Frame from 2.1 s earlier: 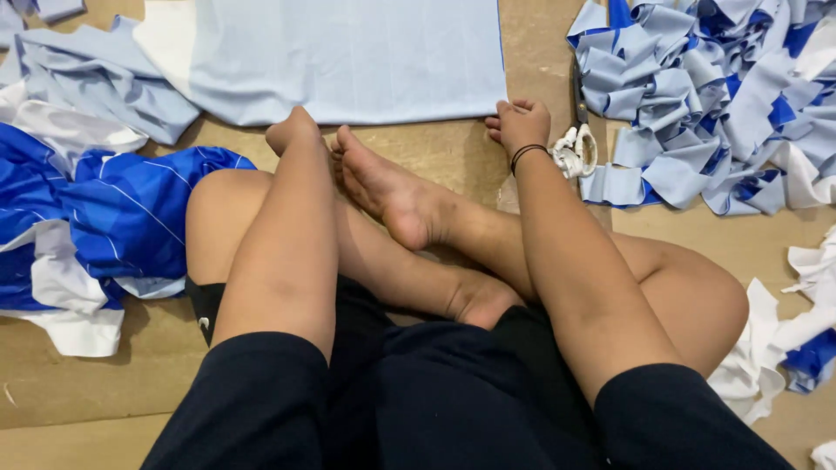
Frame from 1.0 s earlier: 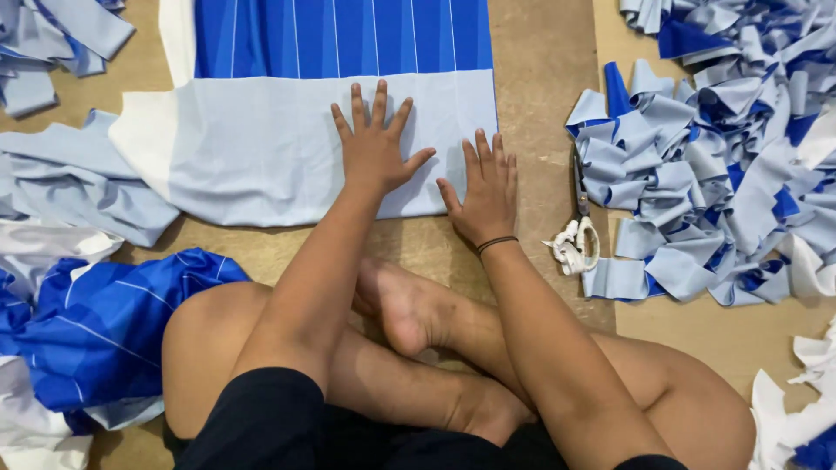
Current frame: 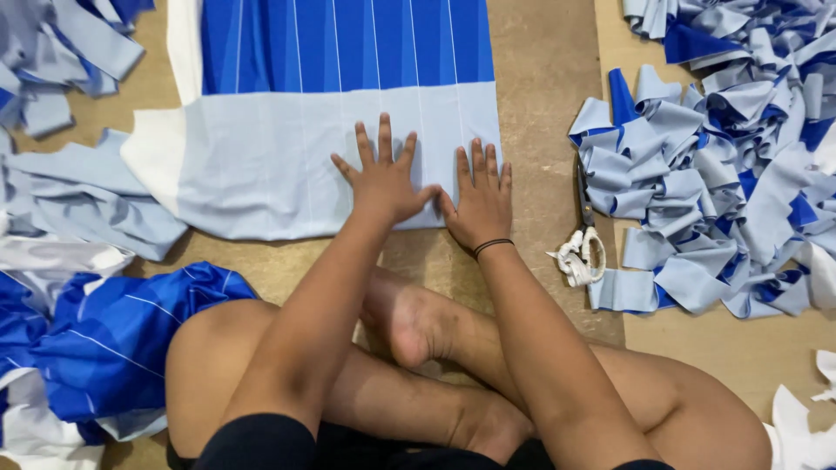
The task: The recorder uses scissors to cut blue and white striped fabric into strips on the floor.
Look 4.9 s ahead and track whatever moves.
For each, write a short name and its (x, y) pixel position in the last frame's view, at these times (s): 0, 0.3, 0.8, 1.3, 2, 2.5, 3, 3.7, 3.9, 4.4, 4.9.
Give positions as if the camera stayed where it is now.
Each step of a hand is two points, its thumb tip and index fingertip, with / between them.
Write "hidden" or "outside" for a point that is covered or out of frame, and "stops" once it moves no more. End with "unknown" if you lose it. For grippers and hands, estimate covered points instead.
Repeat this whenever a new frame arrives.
scissors with white handles: (583, 232) (583, 232) (583, 232) (586, 270) (584, 266) (532, 331) (489, 375) (464, 318) (461, 312) (458, 295) (460, 263)
left hand: (441, 189)/(415, 129) (432, 237)/(417, 178) (429, 258)/(419, 196) (428, 248)/(417, 188) (425, 244)/(415, 182) (426, 243)/(415, 180) (429, 239)/(416, 177) (433, 236)/(417, 174) (449, 237)/(415, 171) (452, 243)/(413, 171) (451, 244)/(413, 171)
right hand: (438, 191)/(463, 148) (466, 196)/(492, 162) (552, 308)/(576, 277) (568, 254)/(581, 250) (572, 260)/(587, 260) (522, 306)/(523, 302) (491, 331)/(532, 355) (467, 289)/(486, 313) (463, 290)/(481, 313) (457, 278)/(477, 302) (457, 262)/(485, 285)

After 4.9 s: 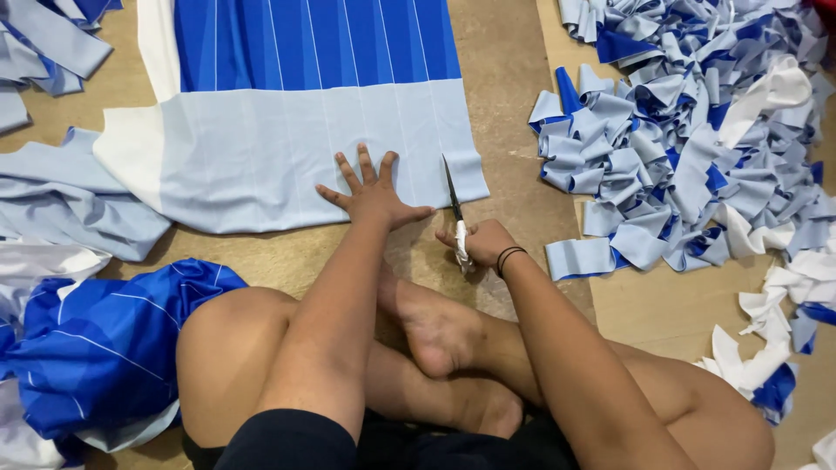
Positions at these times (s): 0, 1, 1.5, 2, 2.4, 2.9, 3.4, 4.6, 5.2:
scissors with white handles: (457, 214) (452, 142) (450, 120) (456, 102) (454, 83) (444, 55) (434, 6) outside (596, 88)
blue and light blue fabric strip: hidden (457, 82) (457, 82) (457, 82) (457, 82) (457, 82) (457, 82) (457, 82) (603, 93)
right hand: (439, 236)/(465, 257) (432, 177)/(453, 207) (428, 164)/(456, 193) (428, 150)/(454, 174) (425, 133)/(451, 158) (423, 111)/(447, 139) (417, 83)/(441, 109) (405, 31)/(433, 61) (544, 116)/(553, 139)

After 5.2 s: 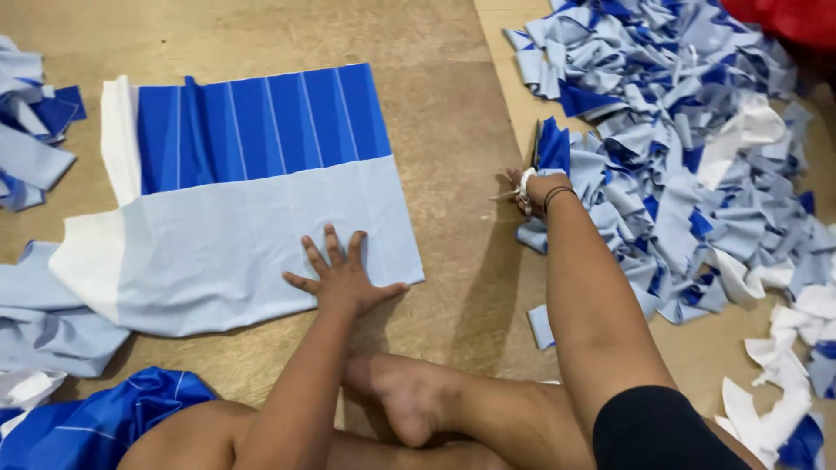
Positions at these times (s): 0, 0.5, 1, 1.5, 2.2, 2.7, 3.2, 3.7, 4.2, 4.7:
blue and white striped fabric panel: (248, 198) (248, 198) (248, 198) (248, 198) (279, 236) (410, 213) (340, 43) (306, 163) (304, 176) (307, 170)
scissors with white handles: (533, 167) (553, 267) (496, 308) (517, 372) stops
blue and light blue fabric strip: (554, 151) (561, 221) (566, 214) stops
left hand: (406, 293)/(358, 234) (396, 301)/(344, 238) (394, 303)/(345, 240) (375, 264)/(342, 225) (309, 265)/(324, 242) (184, 171)/(217, 162) outside (279, 251)/(282, 257) (275, 271)/(276, 275) (276, 271)/(278, 273)
right hand: (505, 171)/(518, 191) (534, 270)/(562, 286) (493, 302)/(491, 305) (399, 275)/(420, 271) (468, 268)/(479, 246) (635, 138)/(656, 126) outside (469, 212)/(477, 212) (456, 236)/(463, 235) (460, 236)/(468, 233)

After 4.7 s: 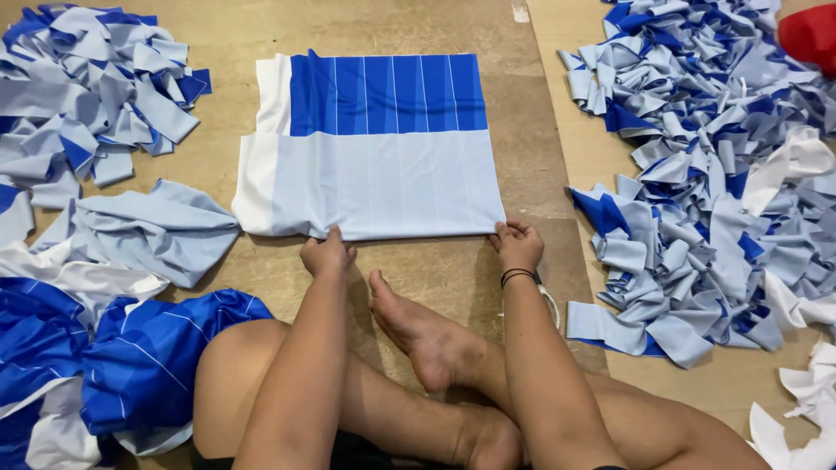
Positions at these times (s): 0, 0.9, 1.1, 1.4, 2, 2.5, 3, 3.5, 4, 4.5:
scissors with white handles: (549, 305) (549, 305) (549, 305) (514, 268) (523, 257) (501, 271) (480, 266) (467, 255) (462, 240) (457, 216)
left hand: (335, 227)/(336, 230) (446, 153)/(407, 154) (473, 160)/(441, 145) (444, 217)/(426, 193) (445, 230)/(435, 210) (451, 233)/(441, 213) (453, 237)/(444, 216) stops
right hand: (499, 223)/(508, 222) (516, 307)/(519, 290) (517, 281)/(527, 267) (513, 308)/(526, 302) (530, 304)/(546, 300) (514, 317)/(517, 317) (485, 306)/(495, 317) (473, 290)/(488, 310) (468, 274)/(483, 295) (465, 250)/(483, 271)

